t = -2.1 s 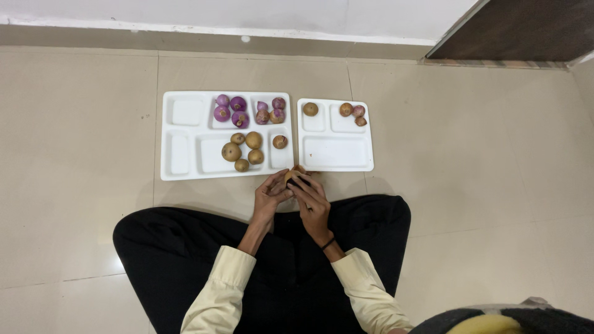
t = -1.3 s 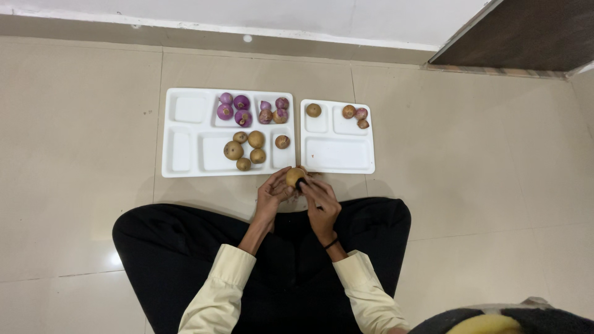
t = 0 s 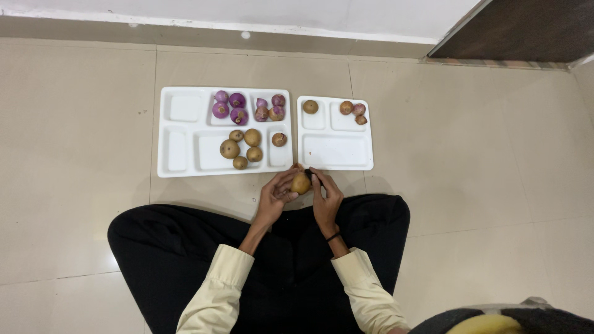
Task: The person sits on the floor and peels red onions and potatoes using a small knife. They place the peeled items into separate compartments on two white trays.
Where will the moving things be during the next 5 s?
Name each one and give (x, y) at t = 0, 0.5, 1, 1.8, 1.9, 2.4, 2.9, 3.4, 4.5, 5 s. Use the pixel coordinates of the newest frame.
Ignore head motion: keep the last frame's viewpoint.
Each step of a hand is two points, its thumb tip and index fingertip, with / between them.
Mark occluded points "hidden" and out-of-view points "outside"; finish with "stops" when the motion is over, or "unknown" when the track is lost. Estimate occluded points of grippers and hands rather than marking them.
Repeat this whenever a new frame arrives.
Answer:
light brown potato: (301, 184) (289, 174) (301, 182) (296, 178) (294, 181) (300, 183) (294, 174) (292, 174) (299, 177) (310, 173)
small black scrubbing cloth: (309, 174) (295, 181) (310, 172) (303, 173) (299, 178) (308, 172) (297, 180) (300, 180) (288, 181) (291, 181)
left hand: (297, 196)/(295, 169) (292, 187)/(285, 166) (298, 192)/(294, 169) (296, 190)/(293, 168) (298, 191)/(296, 167) (296, 193)/(295, 171) (291, 185)/(287, 166) (289, 184)/(286, 167) (298, 191)/(293, 168) (295, 184)/(292, 172)
right hand: (312, 176)/(312, 167) (294, 189)/(294, 181) (313, 178)/(312, 168) (303, 182)/(302, 173) (298, 186)/(295, 177) (308, 178)/(306, 169) (296, 187)/(296, 179) (299, 187)/(300, 178) (303, 180)/(299, 170) (315, 172)/(309, 163)

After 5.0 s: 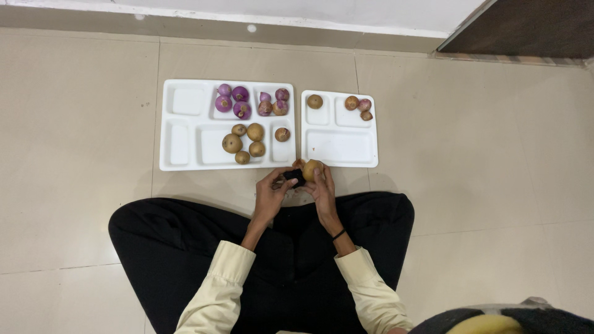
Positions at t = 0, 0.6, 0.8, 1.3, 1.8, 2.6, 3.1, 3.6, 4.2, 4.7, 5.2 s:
light brown potato: (313, 170) (300, 178) (303, 175) (309, 172) (307, 174) (308, 176) (300, 182) (305, 179) (305, 176) (303, 179) (310, 175)
small black scrubbing cloth: (293, 177) (281, 171) (288, 171) (300, 171) (298, 172) (294, 173) (292, 173) hidden hidden (295, 172) (298, 173)
left hand: (297, 181)/(295, 168) (288, 173)/(283, 164) (291, 178)/(290, 161) (293, 184)/(298, 164) (294, 184)/(296, 162) (293, 182)/(294, 164) (289, 182)/(292, 165) (291, 182)/(295, 167) (294, 183)/(296, 165) stops
right hand: (317, 168)/(312, 159) (302, 180)/(299, 163) (301, 178)/(303, 165) (312, 171)/(314, 162) (307, 175)/(312, 171) (305, 176)/(309, 168) (297, 184)/(298, 170) (303, 181)/(304, 168) (301, 181)/(304, 165) (302, 181)/(305, 171) (306, 177)/(308, 164)

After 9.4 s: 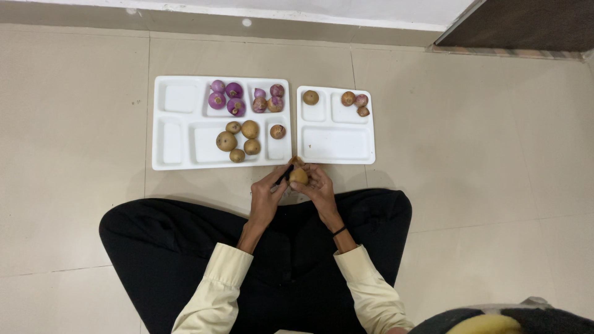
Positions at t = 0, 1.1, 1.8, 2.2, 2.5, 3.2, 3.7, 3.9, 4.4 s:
light brown potato: (299, 177) (305, 173) (298, 175) (300, 175) (305, 171) (306, 172) (311, 168) (305, 171) (311, 167)
small black scrubbing cloth: (286, 174) (293, 175) (283, 170) (286, 175) (294, 177) (296, 178) (300, 180) (293, 177) (285, 172)
right hand: (291, 184)/(298, 168) (305, 173)/(307, 167) (295, 179)/(295, 164) (295, 180)/(298, 166) (300, 176)/(303, 166) (304, 177)/(310, 168) (311, 172)/(311, 159) (304, 177)/(304, 162) (319, 167)/(309, 159)

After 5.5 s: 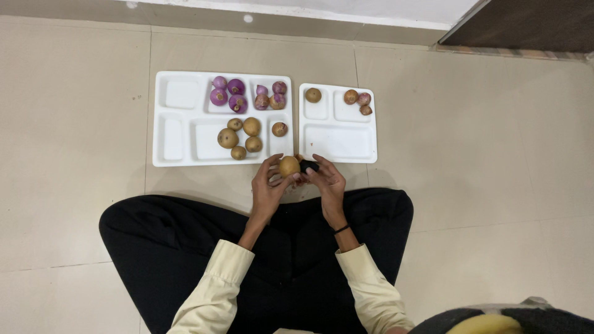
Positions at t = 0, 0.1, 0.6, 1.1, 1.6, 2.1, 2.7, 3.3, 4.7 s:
light brown potato: (289, 167) (292, 170) (294, 172) (292, 171) (288, 170) (291, 168) (287, 166) (288, 167) (298, 178)
small black scrubbing cloth: (309, 166) (314, 163) (304, 166) (304, 166) (298, 167) (304, 169) (301, 180) (306, 180) (305, 169)
left hand: (298, 175)/(283, 155) (299, 178)/(287, 157) (297, 180)/(291, 160) (296, 178)/(290, 163) (293, 174)/(289, 157) (291, 176)/(286, 157) (285, 170)/(282, 156) (287, 173)/(284, 158) (286, 189)/(289, 150)
right hand: (308, 171)/(311, 155) (316, 168)/(320, 155) (306, 175)/(301, 167) (304, 173)/(303, 166) (293, 182)/(295, 162) (295, 181)/(301, 165) (293, 183)/(296, 175) (299, 181)/(303, 174) (308, 173)/(309, 167)

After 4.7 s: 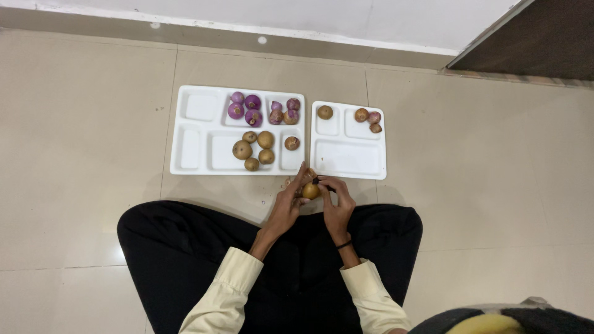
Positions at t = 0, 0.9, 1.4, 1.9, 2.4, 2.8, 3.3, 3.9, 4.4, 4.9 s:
small black scrubbing cloth: (318, 182) (310, 175) (307, 180) (311, 181) (336, 178) (333, 189) (331, 189) (313, 194) (314, 186) (315, 179)
left hand: (299, 200)/(303, 163) (308, 200)/(294, 163) (305, 191)/(306, 173) (308, 191)/(310, 174) (307, 188)/(311, 171) (308, 187)/(312, 172) (313, 194)/(315, 173) (307, 191)/(311, 176) (307, 193)/(309, 177) (306, 192)/(293, 162)
right hand: (321, 185)/(322, 180) (312, 190)/(311, 180) (311, 191)/(309, 182) (323, 187)/(316, 180) (335, 188)/(330, 182) (334, 188)/(343, 185) (318, 192)/(324, 179) (308, 206)/(308, 187) (313, 191)/(309, 179) (315, 189)/(311, 179)

